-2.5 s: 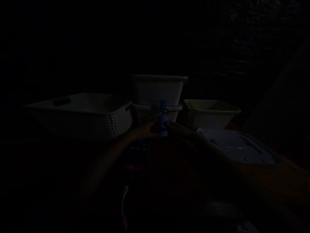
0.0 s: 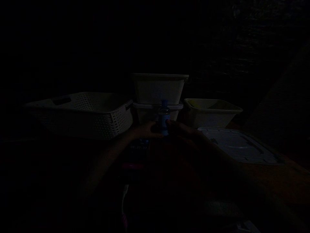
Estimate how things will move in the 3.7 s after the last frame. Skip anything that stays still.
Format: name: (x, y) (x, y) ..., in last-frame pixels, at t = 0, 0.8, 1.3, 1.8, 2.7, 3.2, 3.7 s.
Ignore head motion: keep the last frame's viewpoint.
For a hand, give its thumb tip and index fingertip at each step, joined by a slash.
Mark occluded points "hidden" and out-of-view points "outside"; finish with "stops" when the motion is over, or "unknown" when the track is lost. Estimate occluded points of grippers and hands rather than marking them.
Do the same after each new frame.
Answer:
right hand: (167, 121)/(160, 125) (167, 120)/(160, 125) (167, 120)/(160, 125) (169, 122)/(165, 120) (166, 120)/(161, 119) (164, 128)/(159, 118) (163, 129)/(158, 117)

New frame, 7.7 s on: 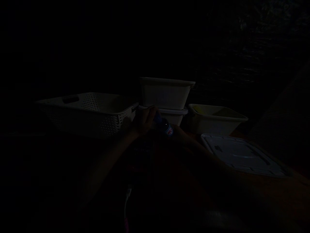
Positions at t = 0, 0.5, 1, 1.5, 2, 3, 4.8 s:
small plastic water bottle with blue cap and label: (167, 128) (167, 128) (166, 128) (168, 130) (169, 135) (167, 131) (170, 126)
left hand: (156, 107)/(160, 116) (153, 104)/(161, 116) (151, 102)/(163, 115) (160, 109)/(169, 121) (168, 124)/(174, 132) (161, 109)/(170, 117) (171, 134)/(173, 108)

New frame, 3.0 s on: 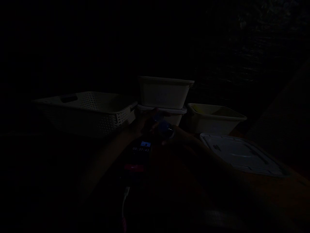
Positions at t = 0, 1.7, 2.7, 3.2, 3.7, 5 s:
left hand: (159, 108)/(169, 116) (170, 133)/(171, 107) (170, 131)/(167, 108) (171, 131)/(168, 108) (170, 131)/(167, 108) (168, 131)/(166, 106)
right hand: (164, 146)/(158, 131) (161, 136)/(157, 127) (159, 144)/(154, 133) (158, 141)/(155, 132) (158, 138)/(156, 132) (165, 139)/(160, 121)

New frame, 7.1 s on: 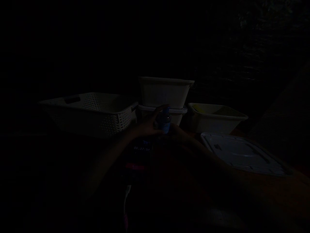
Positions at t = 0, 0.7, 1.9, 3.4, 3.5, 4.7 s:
small plastic water bottle with blue cap and label: (165, 125) (165, 125) (165, 125) (165, 125) (165, 126) (168, 115)
left hand: (165, 134)/(166, 105) (163, 134)/(165, 105) (163, 133)/(167, 106) (168, 134)/(163, 115) (168, 134)/(163, 115) (162, 121)/(160, 107)
right hand: (161, 131)/(158, 127) (160, 138)/(157, 129) (161, 133)/(157, 128) (159, 137)/(157, 132) (159, 137)/(157, 131) (174, 122)/(177, 112)

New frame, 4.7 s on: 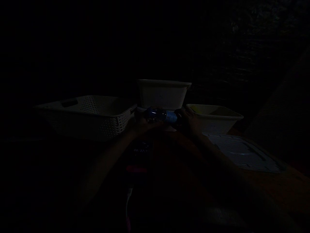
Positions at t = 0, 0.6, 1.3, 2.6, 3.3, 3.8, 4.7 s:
small plastic water bottle with blue cap and label: (167, 116) (169, 119) (170, 119) (178, 116) (169, 124) stops
left hand: (162, 123)/(159, 109) (157, 127)/(159, 119) (157, 128)/(159, 118) (164, 135)/(165, 132) (168, 136)/(166, 128) stops
right hand: (173, 123)/(176, 113) (181, 116)/(178, 109) (180, 116)/(179, 105) (167, 121)/(167, 119) (161, 130)/(162, 127) stops

